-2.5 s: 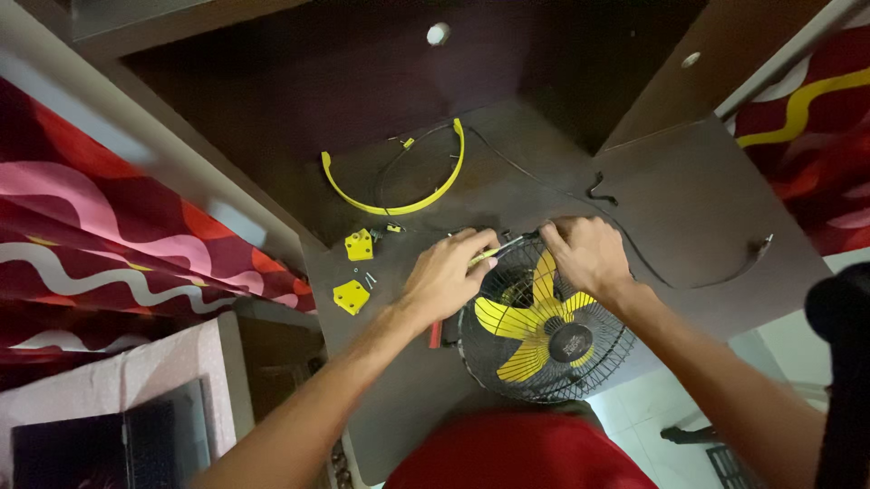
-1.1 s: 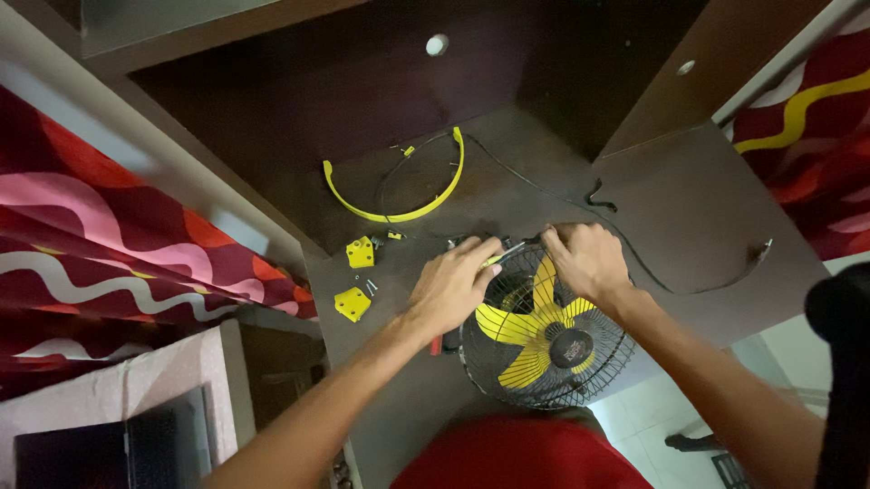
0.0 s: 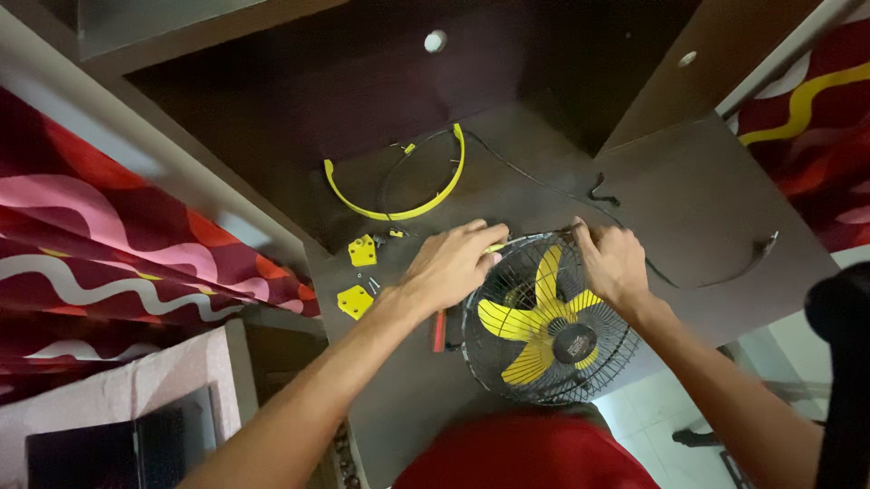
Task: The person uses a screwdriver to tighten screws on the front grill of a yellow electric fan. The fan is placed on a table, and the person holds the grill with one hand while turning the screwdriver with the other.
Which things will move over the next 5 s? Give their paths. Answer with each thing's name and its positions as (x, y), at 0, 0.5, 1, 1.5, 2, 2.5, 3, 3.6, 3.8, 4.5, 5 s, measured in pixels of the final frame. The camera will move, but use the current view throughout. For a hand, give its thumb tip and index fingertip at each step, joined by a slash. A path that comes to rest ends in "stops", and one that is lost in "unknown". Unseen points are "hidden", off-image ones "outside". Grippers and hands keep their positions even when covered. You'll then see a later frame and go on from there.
red and yellow screwdriver: (492, 249) (496, 257) (500, 243) (505, 240) (506, 243) (510, 238) (503, 251) (483, 255) (483, 255) (486, 244) (487, 243)
left hand: (495, 258)/(496, 245) (505, 264)/(504, 248) (506, 253)/(506, 239) (512, 249)/(503, 234) (513, 249)/(507, 233) (520, 246)/(512, 228) (515, 256)/(501, 246) (494, 264)/(483, 260) (499, 262)/(489, 253) (499, 253)/(490, 245) (498, 250)/(488, 244)

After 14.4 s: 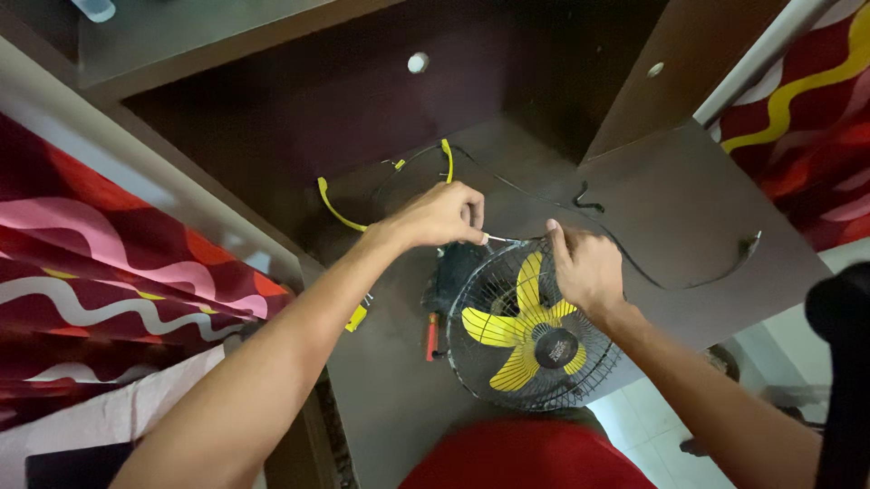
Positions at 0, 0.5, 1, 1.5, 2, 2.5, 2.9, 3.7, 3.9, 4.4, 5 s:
red and yellow screwdriver: (484, 236) (466, 234) (466, 230) (467, 233) (467, 236) (468, 229) stops
left hand: (478, 242)/(471, 231) (461, 227)/(454, 221) (460, 217)/(450, 219) (458, 223)/(452, 224) (459, 226)/(449, 226) (461, 218)/(452, 220) (461, 217)/(451, 218) (459, 220)/(451, 221) (460, 217)/(452, 219) (462, 212)/(451, 214) (466, 212)/(454, 213)

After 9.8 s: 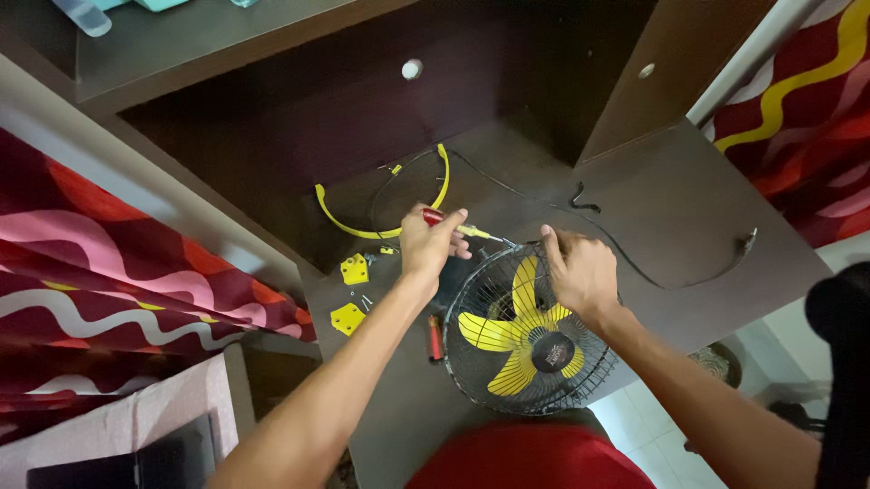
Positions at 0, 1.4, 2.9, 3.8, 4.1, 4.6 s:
red and yellow screwdriver: (468, 228) (472, 220) (475, 213) (474, 213) (477, 211) (470, 222)
left hand: (461, 211)/(448, 219) (471, 201)/(454, 208) (478, 194)/(458, 199) (478, 194)/(456, 202) (481, 194)/(462, 194) (469, 203)/(449, 214)

